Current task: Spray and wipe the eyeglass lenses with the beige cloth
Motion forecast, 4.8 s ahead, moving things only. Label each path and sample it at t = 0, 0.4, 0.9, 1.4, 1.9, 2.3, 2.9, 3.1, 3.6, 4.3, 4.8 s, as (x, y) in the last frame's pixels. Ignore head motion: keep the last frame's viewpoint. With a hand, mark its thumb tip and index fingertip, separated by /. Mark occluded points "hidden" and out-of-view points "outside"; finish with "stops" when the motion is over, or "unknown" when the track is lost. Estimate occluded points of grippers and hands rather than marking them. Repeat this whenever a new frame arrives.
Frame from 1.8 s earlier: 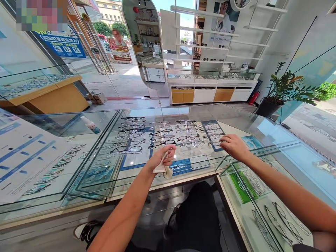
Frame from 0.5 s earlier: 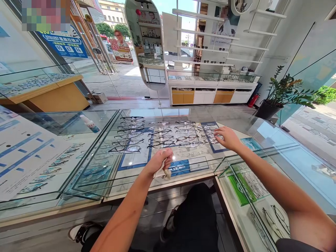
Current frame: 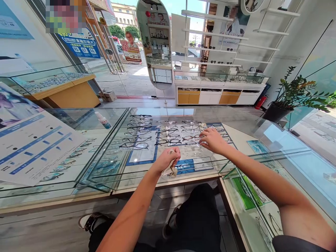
beige cleaning cloth: (173, 167) (173, 167) (172, 166) (172, 166) (172, 167) (171, 166) (157, 128) (154, 125) stops
thin round-framed eyeglasses: (216, 128) (216, 128) (216, 128) (216, 128) (216, 128) (215, 128) (187, 109) (168, 108) (166, 114) (166, 115) (165, 117)
left hand: (182, 155)/(177, 156) (182, 154)/(177, 156) (181, 154)/(177, 156) (182, 153)/(177, 156) (182, 153)/(177, 156) (182, 154)/(177, 156) (164, 114)/(158, 116) (161, 110)/(157, 112) (161, 114)/(160, 118) stops
right hand: (200, 144)/(201, 144) (195, 141)/(196, 142) (198, 136)/(198, 135) (222, 140)/(221, 141) (218, 137)/(218, 138) (217, 132)/(216, 133) (187, 111)/(189, 110) (172, 108)/(170, 107) (169, 114)/(167, 115) (170, 113)/(168, 114) (169, 115)/(169, 117)

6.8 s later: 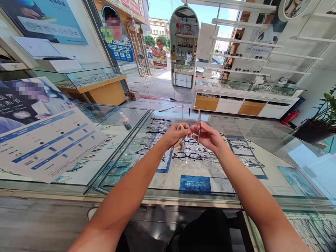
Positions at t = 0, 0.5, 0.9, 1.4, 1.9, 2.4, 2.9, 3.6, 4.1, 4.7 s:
beige cleaning cloth: (180, 142) (178, 143) (178, 142) (174, 139) (165, 137) (159, 136) stops
thin round-framed eyeglasses: (195, 128) (196, 126) (196, 127) (206, 119) (210, 119) (209, 117) (210, 116) (207, 122) (196, 124) (196, 123)
small white spray bottle: (125, 121) (125, 121) (125, 121) (125, 121) (125, 121) (120, 117) (115, 112) (188, 123) (181, 128) (183, 127)
left hand: (191, 132)/(188, 134) (193, 132)/(188, 133) (194, 131)/(188, 132) (186, 123)/(181, 124) unknown
right hand: (200, 125)/(201, 129) (200, 125)/(200, 127) (199, 125)/(200, 128) (208, 117)/(208, 118) (212, 115)/(212, 116) (211, 117)/(211, 117) (213, 115)/(213, 116) (207, 120)/(208, 123) (198, 127)/(200, 130) (199, 127)/(200, 130)

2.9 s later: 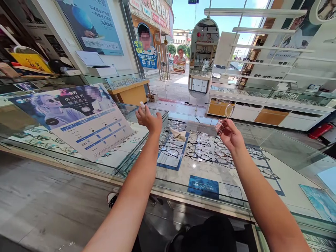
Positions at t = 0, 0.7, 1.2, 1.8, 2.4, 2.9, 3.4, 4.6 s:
beige cleaning cloth: (178, 134) (178, 134) (178, 134) (178, 134) (178, 134) (178, 134) (178, 134) (184, 130)
thin round-framed eyeglasses: (224, 120) (220, 126) (210, 127) (210, 126) (216, 127) stops
small white spray bottle: (143, 111) (204, 124) (198, 127) (199, 127) (195, 128) (188, 120) hidden (156, 122)
left hand: (158, 114)/(148, 105) (204, 126)/(205, 119) (195, 116)/(197, 132) (202, 123)/(197, 133) (199, 123)/(196, 132) (189, 115)/(187, 121) unknown
right hand: (227, 120)/(227, 121) (221, 124)/(221, 127) (212, 129)/(213, 132) (213, 129)/(213, 132) (216, 126)/(217, 130) (218, 125)/(217, 129) (219, 125)/(218, 126) (220, 124)/(220, 126)

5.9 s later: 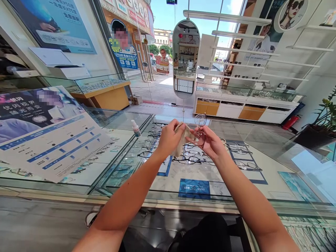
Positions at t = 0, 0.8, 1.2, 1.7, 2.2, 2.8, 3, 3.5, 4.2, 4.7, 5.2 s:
beige cleaning cloth: (181, 139) (195, 143) (197, 148) (197, 146) (196, 146) (195, 145) (194, 145) (188, 139) stops
thin round-framed eyeglasses: (200, 129) (204, 127) (202, 128) (201, 127) (199, 128) (199, 127) (198, 128) (201, 128) (193, 131) stops
left hand: (184, 125)/(178, 132) (195, 130)/(192, 138) (200, 137)/(195, 134) (203, 140)/(202, 138) (199, 132)/(200, 135) (203, 139)/(200, 136) (196, 130)/(199, 133) (186, 122)/(191, 128) (187, 122)/(190, 130) (193, 131)/(191, 129) (189, 127)/(191, 126)
right hand: (204, 126)/(204, 129) (203, 126)/(204, 129) (202, 126)/(203, 130) (202, 127)/(203, 131) (199, 129)/(201, 133) (199, 127)/(200, 131) (198, 129)/(199, 131) (204, 126)/(203, 129) (194, 134)/(195, 138) stops

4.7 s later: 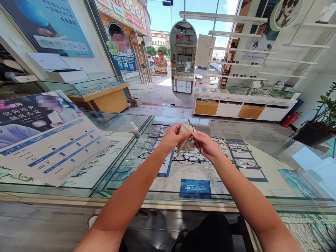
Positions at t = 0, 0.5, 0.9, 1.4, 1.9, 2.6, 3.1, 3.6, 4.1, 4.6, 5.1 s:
beige cleaning cloth: (185, 137) (186, 138) (185, 139) (187, 133) (189, 134) (191, 144) (188, 141) (191, 140) (195, 143) stops
thin round-framed eyeglasses: (191, 131) (191, 132) (189, 132) (197, 129) (197, 130) (193, 130) (200, 129) stops
left hand: (192, 132)/(190, 130) (188, 128)/(189, 126) (189, 127)/(183, 124) (181, 121)/(184, 119) (183, 122)/(188, 121) (189, 135)/(189, 133) (191, 130)/(184, 132) (197, 135)/(194, 136) (199, 136)/(192, 133) (198, 136)/(193, 140) (197, 134)/(194, 136)
right hand: (192, 133)/(192, 139) (191, 133)/(193, 138) (187, 137)/(189, 142) (197, 130)/(198, 133) (196, 130)/(196, 134) (195, 132)/(195, 136) (202, 126)/(202, 130) stops

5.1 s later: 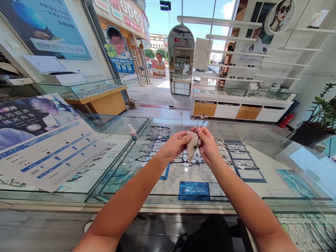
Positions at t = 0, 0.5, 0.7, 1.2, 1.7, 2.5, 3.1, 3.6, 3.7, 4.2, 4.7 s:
beige cleaning cloth: (192, 145) (192, 145) (192, 145) (192, 145) (192, 145) (190, 145) (190, 145) (190, 145) (190, 145) (181, 135) (182, 136)
thin round-framed eyeglasses: (198, 129) (199, 129) (199, 129) (198, 129) (199, 129) (196, 128) (196, 130) (196, 130) (196, 131) (189, 131) (186, 136)
left hand: (194, 136)/(192, 138) (200, 140)/(196, 137) (200, 139)/(199, 143) (200, 142)/(199, 140) (200, 140)/(196, 147) (199, 139)/(196, 138) (198, 140)/(196, 143) (192, 132)/(196, 136) (192, 131)/(196, 136) (177, 120)/(186, 126) (183, 125)/(185, 122)
right hand: (198, 129)/(198, 133) (200, 128)/(200, 133) (201, 127)/(201, 132) (200, 128)/(199, 132) (201, 127)/(201, 132) (196, 130)/(197, 135) (198, 129)/(198, 134) (195, 131)/(196, 135) (196, 130)/(197, 134) (190, 136)/(191, 139) (186, 138)/(187, 142)

